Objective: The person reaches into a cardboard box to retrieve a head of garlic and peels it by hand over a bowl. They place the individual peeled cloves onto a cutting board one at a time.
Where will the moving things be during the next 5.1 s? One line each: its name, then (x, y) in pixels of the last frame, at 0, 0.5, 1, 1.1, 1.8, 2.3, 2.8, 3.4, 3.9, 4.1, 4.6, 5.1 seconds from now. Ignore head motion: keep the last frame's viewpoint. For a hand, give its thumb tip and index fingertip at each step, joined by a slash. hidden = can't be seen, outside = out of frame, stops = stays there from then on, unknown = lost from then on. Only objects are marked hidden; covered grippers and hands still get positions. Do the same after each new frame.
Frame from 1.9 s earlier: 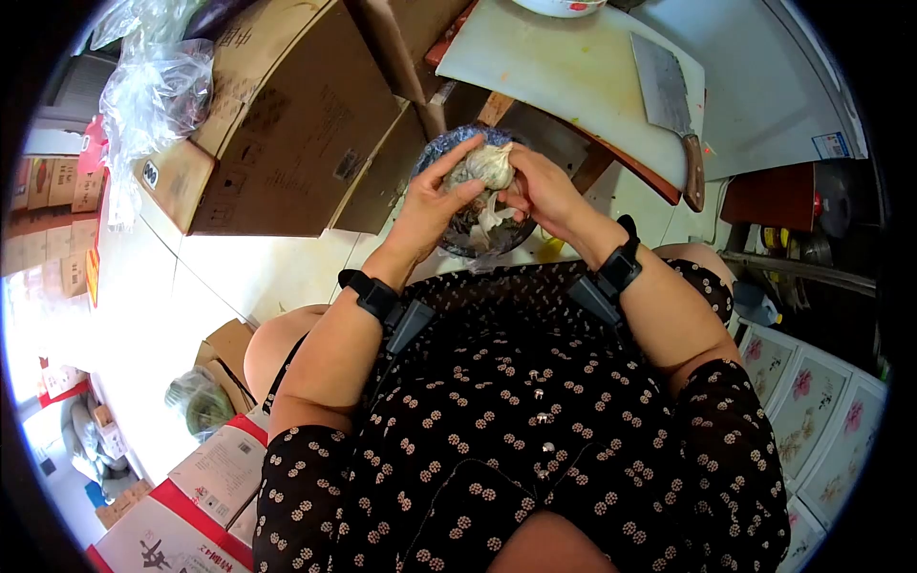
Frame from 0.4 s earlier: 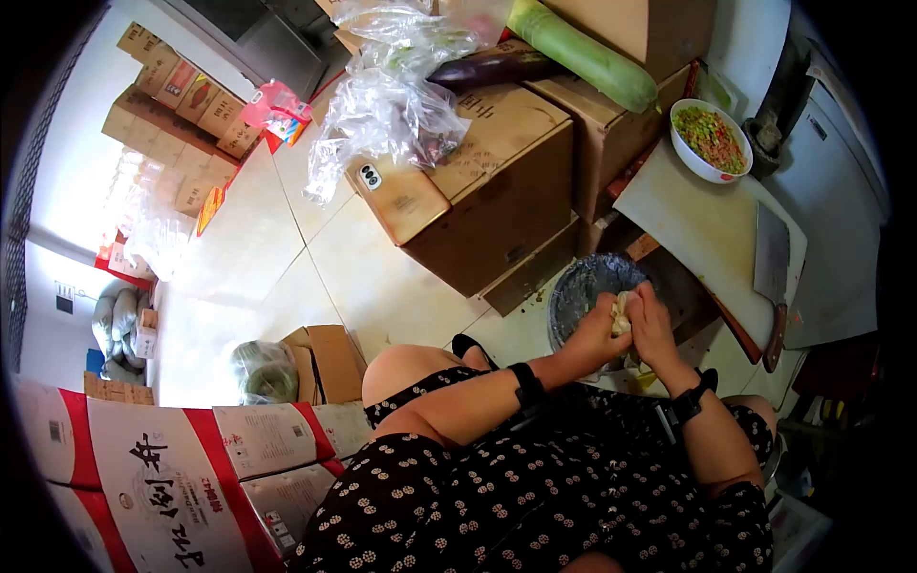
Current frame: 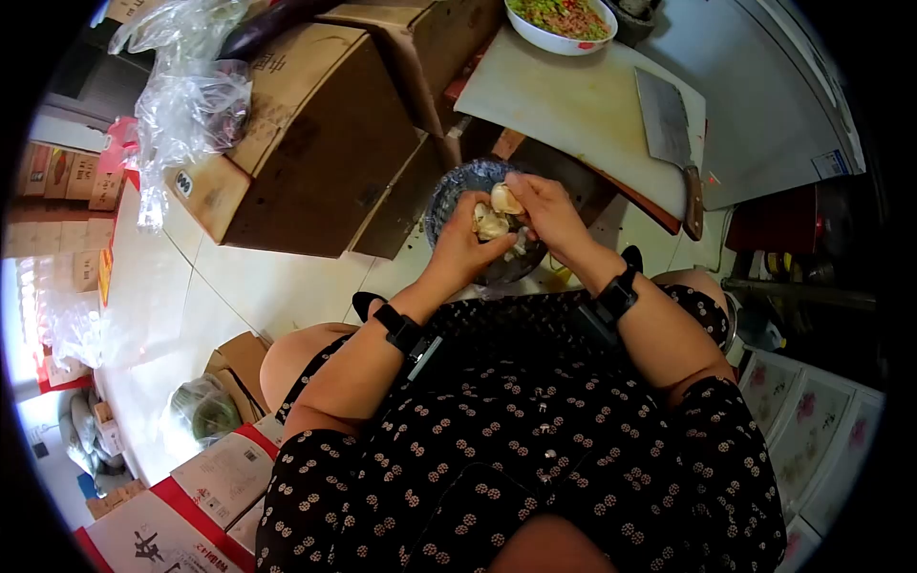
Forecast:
head of garlic: (490, 223) (472, 219) (459, 215) (455, 217) (470, 238) (473, 246) (460, 220) (482, 256) (480, 238) (476, 238) (486, 239) (472, 235)
slender garlic clove: hidden hidden hidden hidden hidden hidden hidden hidden (481, 196) (483, 201) (501, 198) (496, 202)
plump garlic clove: (506, 199) (492, 202) (506, 196) (507, 195) (489, 209) (493, 211) (469, 196) (506, 224) (511, 206) (521, 202) (544, 198) (540, 206)
left hand: (510, 233)/(491, 202) (496, 219)/(493, 207) (460, 204)/(460, 183) (458, 201)/(458, 175) (496, 228)/(489, 216) (492, 211)/(498, 211) (473, 205)/(471, 195) (493, 208)/(499, 217) (486, 192)/(492, 189) (481, 197)/(486, 186) (493, 201)/(495, 185) (491, 203)/(492, 203)
right hand: (509, 179)/(503, 201) (506, 209)/(484, 180) (508, 207)/(511, 189) (507, 197)/(508, 187) (498, 216)/(498, 208) (501, 209)/(500, 208) (490, 210)/(502, 196) (504, 196)/(508, 209) (518, 182)/(516, 197) (525, 178)/(519, 195) (506, 205)/(505, 199) (506, 209)/(501, 202)

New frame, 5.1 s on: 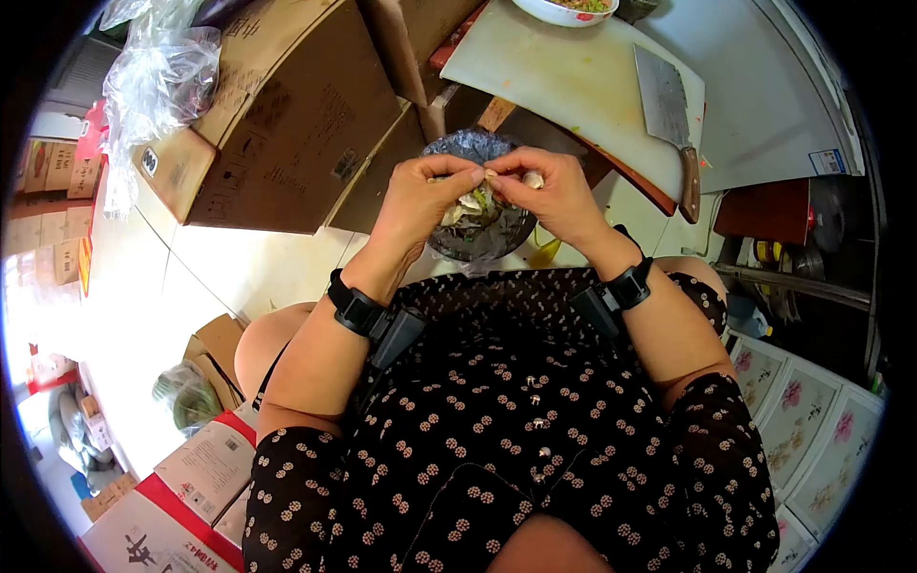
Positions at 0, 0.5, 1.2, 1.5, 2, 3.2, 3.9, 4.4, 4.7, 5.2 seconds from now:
head of garlic: (458, 209) (456, 213) (452, 208) (458, 208) (458, 209) (460, 209) (462, 202) (479, 218) (468, 220) (468, 227)
slender garlic clove: (486, 173) (482, 178) (493, 160) (488, 166) (486, 166) (496, 150) (585, 107) (570, 68) stops
plump garlic clove: (533, 179) (528, 184) (542, 172) (534, 181) (535, 176) (533, 190) (597, 143) (514, 173) (486, 176) (481, 182)
left hand: (480, 174)/(481, 174) (472, 175)/(475, 179) (462, 154)/(472, 159) (472, 168)/(475, 167) (462, 162)/(471, 167) (472, 168)/(474, 166) (468, 188)/(465, 162) (503, 190)/(497, 173) (489, 185)/(482, 176) (494, 193)/(486, 187)
right hand: (497, 182)/(490, 174) (493, 186)/(485, 170) (507, 169)/(507, 155) (502, 177)/(503, 164) (499, 177)/(499, 167) (511, 153)/(506, 153) (594, 105)/(589, 104) (531, 144)/(505, 138) (495, 183)/(483, 167) (491, 180)/(490, 183)

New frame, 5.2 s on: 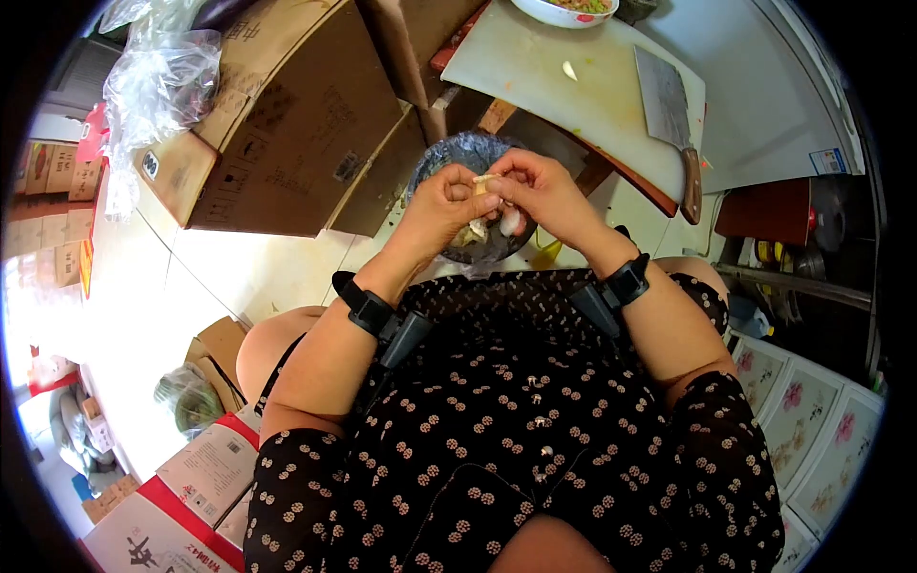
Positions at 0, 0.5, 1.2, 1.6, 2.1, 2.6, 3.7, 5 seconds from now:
plump garlic clove: (483, 185) (490, 201) (497, 192) (498, 201) (500, 218) (486, 193) (497, 190) (499, 183)
left hand: (496, 196)/(488, 190) (485, 186)/(484, 194) (490, 182)/(490, 190) (498, 194)/(497, 202) (500, 201)/(502, 209) (482, 183)/(491, 181) (490, 189)/(490, 190) (489, 189)/(498, 201)
right hand: (492, 183)/(492, 186) (493, 185)/(493, 191) (511, 206)/(496, 173) (515, 214)/(507, 194) (514, 222)/(503, 201) (516, 187)/(492, 181) (506, 180)/(507, 188) (508, 179)/(501, 182)

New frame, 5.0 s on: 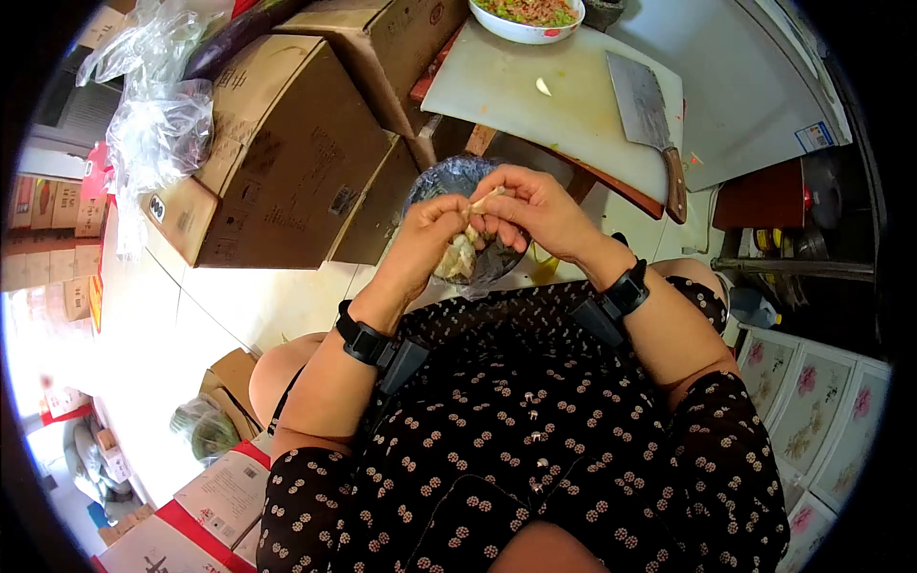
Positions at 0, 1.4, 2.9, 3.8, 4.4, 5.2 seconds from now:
head of garlic: (457, 256) (449, 243) (435, 249) (436, 246) (441, 244) (449, 245)
left hand: (469, 214)/(479, 224) (466, 217)/(464, 220) (460, 208)/(460, 211) (449, 199)/(455, 202) (466, 207)/(466, 206) (467, 204)/(466, 206)
right hand: (484, 202)/(478, 206) (479, 211)/(481, 214) (479, 212)/(460, 197) (492, 196)/(476, 182) (485, 212)/(468, 195) (492, 198)/(482, 189)

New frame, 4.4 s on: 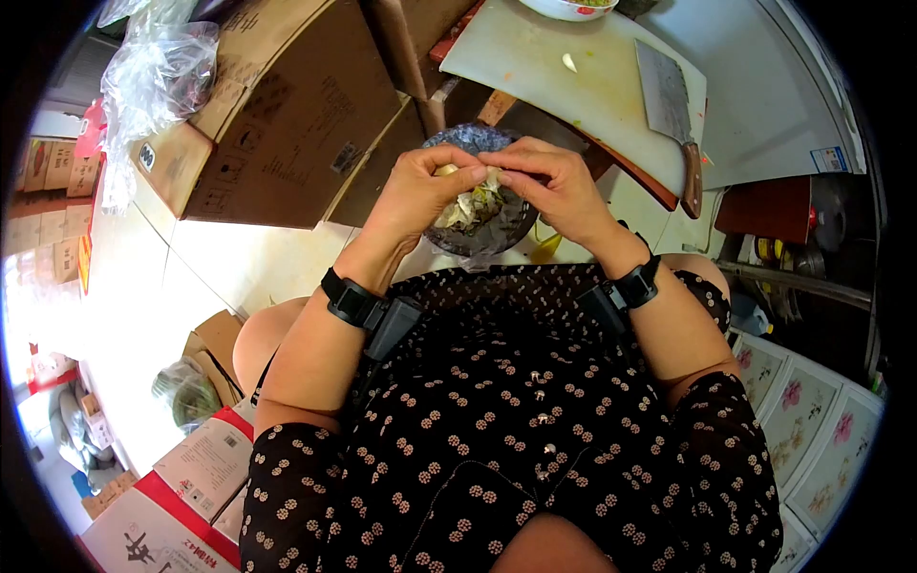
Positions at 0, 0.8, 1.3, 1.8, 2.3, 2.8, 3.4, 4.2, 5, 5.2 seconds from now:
head of garlic: (454, 209) (462, 211) (468, 210) (468, 203) (470, 204) (470, 207) (473, 206) (453, 188) (448, 178) (447, 176)
plump garlic clove: (491, 173) (497, 164) (502, 163) (491, 167) (495, 166) (494, 170) (498, 162) (511, 147) (538, 130) (524, 142)
left hand: (485, 173)/(484, 172) (486, 169)/(483, 172) (491, 175)/(491, 176) (486, 175)/(483, 179) (491, 176)/(486, 174) (486, 177)/(483, 180) (493, 182)/(490, 182) (480, 171)/(474, 170) (473, 176)/(459, 174) (477, 169)/(466, 155)
right hand: (505, 180)/(488, 160) (513, 165)/(504, 156) (515, 161)/(503, 152) (499, 179)/(498, 154) (502, 173)/(502, 161) (500, 182)/(503, 163) (509, 165)/(493, 150) (528, 145)/(513, 134) (553, 126)/(527, 118) (537, 136)/(513, 129)

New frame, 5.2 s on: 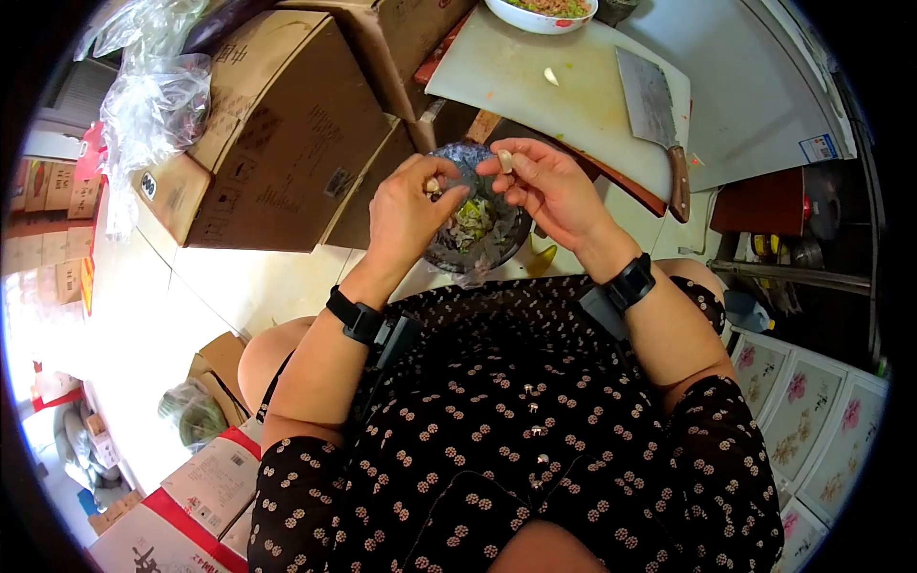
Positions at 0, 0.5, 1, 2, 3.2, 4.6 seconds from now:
head of garlic: (434, 198) (450, 200) (444, 205) hidden hidden (439, 218)
plump garlic clove: (506, 160) (484, 183) (484, 196) (488, 181) (488, 184) (574, 119)
left hand: (462, 190)/(451, 176) (482, 193)/(471, 175) (475, 202)/(467, 190) (479, 191)/(474, 176) (475, 195)/(469, 186) (450, 183)/(451, 171)
right hand: (517, 154)/(495, 149) (491, 182)/(476, 176) (491, 191)/(476, 189) (495, 181)/(476, 179) (496, 181)/(478, 181) (569, 119)/(570, 109)

